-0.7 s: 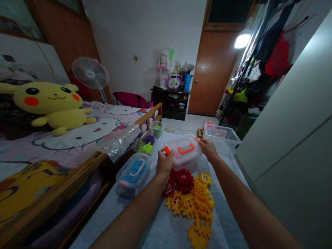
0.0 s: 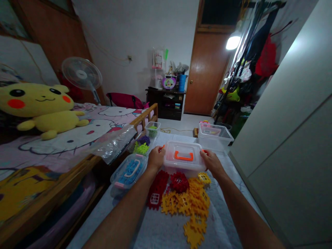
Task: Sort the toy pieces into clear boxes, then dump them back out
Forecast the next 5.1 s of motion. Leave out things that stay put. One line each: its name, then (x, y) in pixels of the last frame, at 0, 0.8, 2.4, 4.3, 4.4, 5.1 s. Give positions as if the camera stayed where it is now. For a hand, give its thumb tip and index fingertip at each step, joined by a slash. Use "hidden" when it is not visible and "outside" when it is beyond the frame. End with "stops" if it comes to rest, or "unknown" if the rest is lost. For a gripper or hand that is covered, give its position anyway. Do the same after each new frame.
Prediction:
clear box with orange latches: (183, 161) (183, 161) (184, 159) (192, 155) (191, 155) (192, 165)
clear lid with orange handle: (183, 154) (183, 154) (228, 159) (222, 165) stops
bunch of orange toy pieces: hidden hidden (172, 158) (178, 158) (178, 157) (183, 177)
bunch of purple toy pieces: hidden hidden (187, 161) (193, 175) (205, 204) (205, 204)
left hand: (165, 148)/(165, 151) (163, 168)/(166, 164) (165, 156)/(158, 149) (167, 173)/(165, 178) (168, 173)/(165, 178) (159, 179)/(163, 180)
right hand: (199, 151)/(199, 155) (201, 167)/(196, 166) (230, 168)/(231, 168) (221, 175)/(221, 173) unknown

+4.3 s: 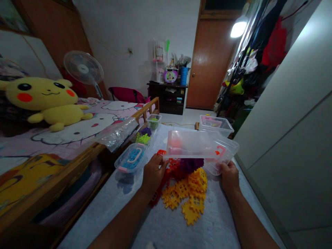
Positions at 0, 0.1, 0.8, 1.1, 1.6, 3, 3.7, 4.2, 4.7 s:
clear box with orange latches: (191, 145) (190, 143) (191, 154) (186, 142) (179, 138) (185, 147) (181, 141) (179, 133) (184, 128)
clear lid with orange handle: (220, 154) (221, 153) (221, 153) (219, 153) (222, 149) (186, 139) (181, 133) (179, 125) (185, 122)
bunch of orange toy pieces: (176, 145) (176, 143) (181, 161) (186, 171) stops
bunch of purple toy pieces: (192, 163) (202, 189) stops
left hand: (167, 160)/(165, 165) (167, 160)/(165, 164) (160, 165)/(163, 166) (164, 157)/(162, 159) (167, 143)/(165, 141) (170, 137)/(172, 137) (168, 137)/(168, 136) (172, 130)/(170, 128) (192, 132)/(185, 127)

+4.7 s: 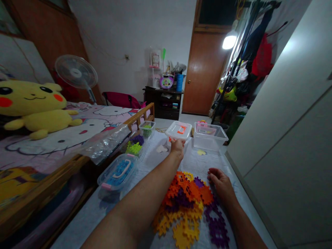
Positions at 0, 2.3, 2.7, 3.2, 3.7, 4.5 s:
small clear box with pink latches: (119, 177) (119, 177) (120, 175) (122, 173) (144, 174) (156, 168)
small clear lid with white handle: (118, 172) (118, 172) (120, 170) (122, 169) (144, 170) (156, 163)
bunch of blue toy pieces: (119, 174) (119, 174) (121, 172) (123, 171) (143, 172) (156, 166)
right hand: (209, 174)/(209, 171) (209, 174)/(207, 172) (209, 175)/(207, 172) (209, 175)/(208, 172) (210, 173)/(210, 171) (167, 155)/(168, 158)

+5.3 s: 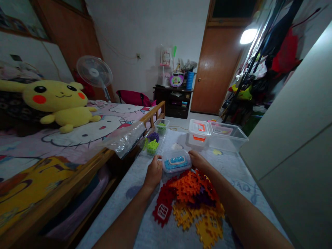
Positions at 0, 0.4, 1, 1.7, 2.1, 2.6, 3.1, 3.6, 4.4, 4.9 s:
small clear box with pink latches: (176, 165) (176, 164) (175, 165) (177, 164) (179, 163) (188, 163) (191, 169) (181, 159) (174, 160) (175, 161)
small clear lid with white handle: (176, 160) (176, 160) (175, 159) (225, 169) (223, 173) (221, 173) (218, 172) (218, 174) (208, 159) (214, 167)
bunch of blue toy pieces: (176, 163) (176, 162) (175, 164) (177, 165) (180, 163) (191, 168) (197, 175) (195, 180) stops
left hand: (160, 161)/(163, 159) (160, 162)/(161, 155) (174, 175)/(163, 149) (171, 162)/(168, 153) (176, 169)/(172, 152) (185, 179)/(189, 159) (187, 182)/(189, 163) (177, 174)/(171, 154) (163, 159)/(159, 152) (163, 158)/(163, 156)
right hand: (188, 155)/(186, 160) (187, 154)/(186, 151) (178, 174)/(176, 146) (225, 171)/(225, 160) (220, 177)/(223, 163) (219, 179)/(222, 164) (219, 181)/(222, 165) (216, 185)/(218, 166) (206, 167)/(210, 153) (213, 179)/(207, 159)

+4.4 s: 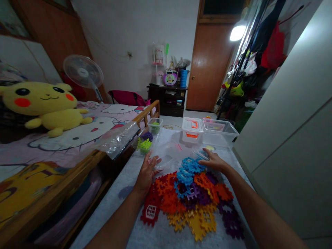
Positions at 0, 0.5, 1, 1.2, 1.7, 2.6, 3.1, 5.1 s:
small clear box with pink latches: (167, 158) (168, 158) (166, 159) (166, 160) (166, 160) (165, 160) (165, 156) (172, 134)
small clear lid with white handle: (201, 154) (205, 162) (168, 153) (166, 155) (166, 155) (165, 156) (165, 151) (172, 129)
left hand: (155, 157)/(152, 151) (155, 156)/(156, 154) (155, 154)/(157, 154) (158, 155)/(157, 153) (160, 156)/(159, 152) (161, 157)/(159, 152) (158, 157)/(154, 149) (172, 129)/(171, 130)
right hand: (198, 162)/(203, 149) (204, 173)/(199, 154) (172, 170)/(164, 142) (171, 172)/(161, 144) (171, 172)/(161, 146) (171, 175)/(166, 145) (174, 152)/(173, 148) (226, 171)/(224, 168)

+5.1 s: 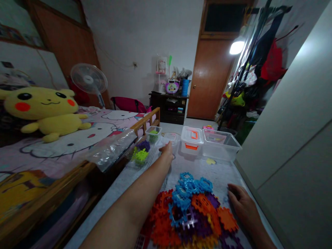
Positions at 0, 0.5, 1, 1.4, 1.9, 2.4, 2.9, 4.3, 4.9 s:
thin clear plastic tub: (141, 155) (141, 155) (141, 155) (141, 155) (141, 154) (141, 154) (144, 167) (156, 176) (174, 187)
thin clear plastic lid: hidden hidden hidden hidden hidden hidden hidden (223, 183) (214, 189)
bunch of lime green toy pieces: (140, 156) (140, 156) (140, 156) (140, 156) (140, 155) (140, 156) (142, 170) (153, 180) (168, 195)
small bunch of dark purple toy pieces: (144, 146) (144, 146) (144, 146) (144, 146) (144, 146) (144, 146) (149, 156) (165, 167) (183, 178)
right hand: (229, 191)/(227, 186) (229, 192)/(226, 187) (229, 191)/(227, 187) (229, 192)/(227, 188) (229, 192)/(227, 188) (228, 192)/(227, 188) (201, 179)/(198, 174) (230, 190)/(235, 190) (223, 193)/(226, 189)

